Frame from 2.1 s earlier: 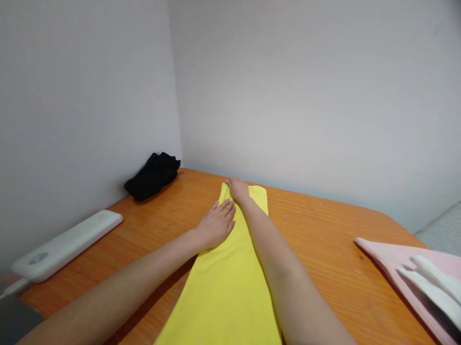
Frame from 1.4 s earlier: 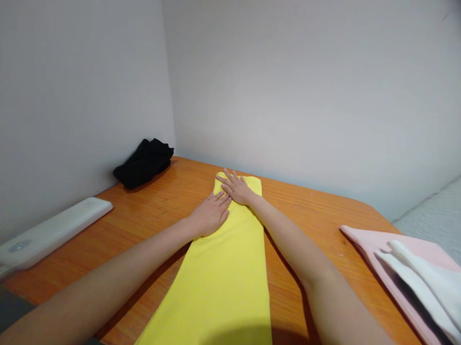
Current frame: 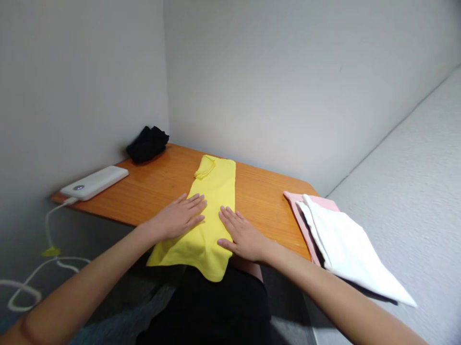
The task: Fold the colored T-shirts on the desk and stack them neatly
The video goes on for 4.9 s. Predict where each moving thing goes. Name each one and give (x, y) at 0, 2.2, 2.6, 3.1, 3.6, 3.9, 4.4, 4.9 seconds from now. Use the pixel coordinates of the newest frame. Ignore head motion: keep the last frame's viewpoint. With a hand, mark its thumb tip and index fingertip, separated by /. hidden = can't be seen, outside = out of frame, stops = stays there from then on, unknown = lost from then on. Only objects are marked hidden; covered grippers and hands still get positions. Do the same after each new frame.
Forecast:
yellow T-shirt: (207, 218) (317, 191) (353, 239) (326, 216) stops
black T-shirt with logo: (148, 144) (148, 144) (148, 144) (148, 144) (155, 142) (195, 174) (235, 230) (247, 216)
right hand: (218, 245)/(218, 215) (353, 181)/(351, 183) (370, 233)/(374, 227) (318, 218)/(316, 204) (322, 222)/(330, 201) (321, 218)/(322, 200) (273, 266)/(254, 241) (271, 192)/(262, 203)

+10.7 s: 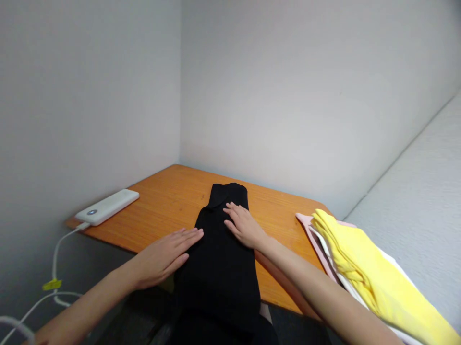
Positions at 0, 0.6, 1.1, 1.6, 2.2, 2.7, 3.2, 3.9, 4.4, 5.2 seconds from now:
yellow T-shirt: (375, 271) (375, 271) (375, 271) (375, 271) (375, 271) (375, 271) (353, 227) (154, 173) stops
black T-shirt with logo: (218, 254) (228, 273) (233, 237) (343, 214) (403, 275) outside (325, 195) (146, 165) stops
pink T-shirt: (318, 249) (318, 249) (318, 249) (318, 249) (318, 249) (318, 249) (356, 156) (173, 164) (175, 163) (289, 261)
white T-shirt: (344, 283) (344, 283) (344, 283) (344, 283) (344, 283) (344, 283) (376, 225) (158, 162) stops
black T-shirt: (328, 259) (328, 259) (328, 259) (328, 259) (328, 259) (344, 251) (376, 236) (173, 163) stops
left hand: (184, 258)/(203, 237) (200, 277)/(193, 281) (215, 219)/(203, 230) (328, 191)/(314, 184) (397, 278)/(354, 245) outside/(369, 299) (184, 233)/(183, 221) (183, 231)/(182, 218) (182, 230)/(182, 219) (183, 234)/(183, 218)
right hand: (228, 223)/(224, 212) (277, 331)/(265, 329) (254, 239)/(257, 243) (377, 206)/(364, 207) (427, 310)/(418, 302) unknown

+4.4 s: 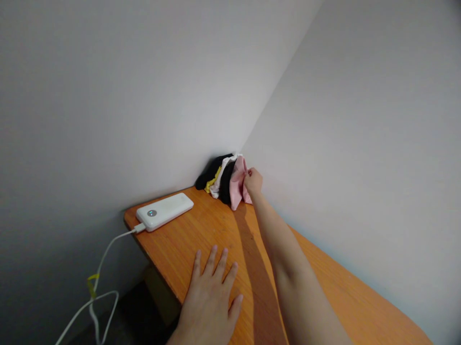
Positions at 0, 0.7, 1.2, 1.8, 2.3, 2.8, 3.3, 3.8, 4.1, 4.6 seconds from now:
pink T-shirt: (240, 182) outside outside hidden outside outside outside outside outside outside
left hand: (244, 292)/(239, 266) (236, 292)/(237, 262) (240, 292)/(240, 265) (284, 319)/(268, 305) outside (220, 277)/(210, 289) (257, 276)/(246, 264) (334, 171)/(314, 144) (332, 221)/(329, 210) (263, 232)/(253, 220)
right hand: (246, 172)/(245, 173) outside unknown

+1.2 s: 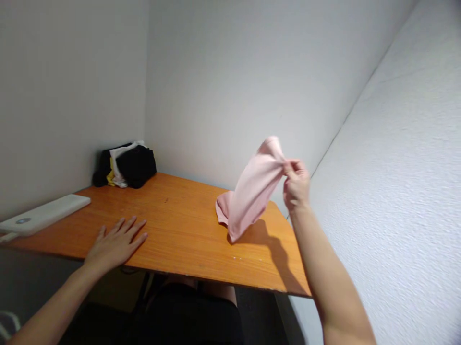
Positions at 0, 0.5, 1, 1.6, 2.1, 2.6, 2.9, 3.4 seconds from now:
pink T-shirt: (252, 190) (225, 278) (219, 277) (203, 272) (203, 275) (229, 223) (222, 239) (214, 246)
left hand: (140, 233)/(143, 221) (162, 228)/(162, 229) (209, 242)/(203, 248) (108, 230)/(105, 241) (153, 219)/(147, 218) (160, 136)/(145, 121) (189, 167)/(192, 161) (164, 194)/(158, 191)
right hand: (282, 168)/(280, 169) (260, 305)/(258, 300) (224, 234)/(230, 237) (299, 255)/(304, 257) (256, 234)/(257, 227) (316, 179)/(317, 173) (262, 195)/(262, 189) (250, 234)/(253, 226)

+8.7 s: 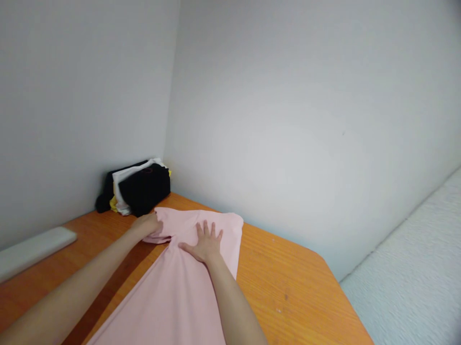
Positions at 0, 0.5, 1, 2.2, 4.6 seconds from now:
pink T-shirt: (184, 283) (183, 302) (171, 328) outside outside
black T-shirt: (145, 189) (145, 189) (145, 189) (145, 189) (184, 277)
left hand: (171, 215)/(165, 215) (182, 258)/(193, 240) (166, 269)/(180, 252) (80, 279)/(127, 279) (162, 287)/(167, 297)
right hand: (182, 245)/(198, 223) (228, 231)/(230, 221) (203, 260)/(209, 241) outside outside

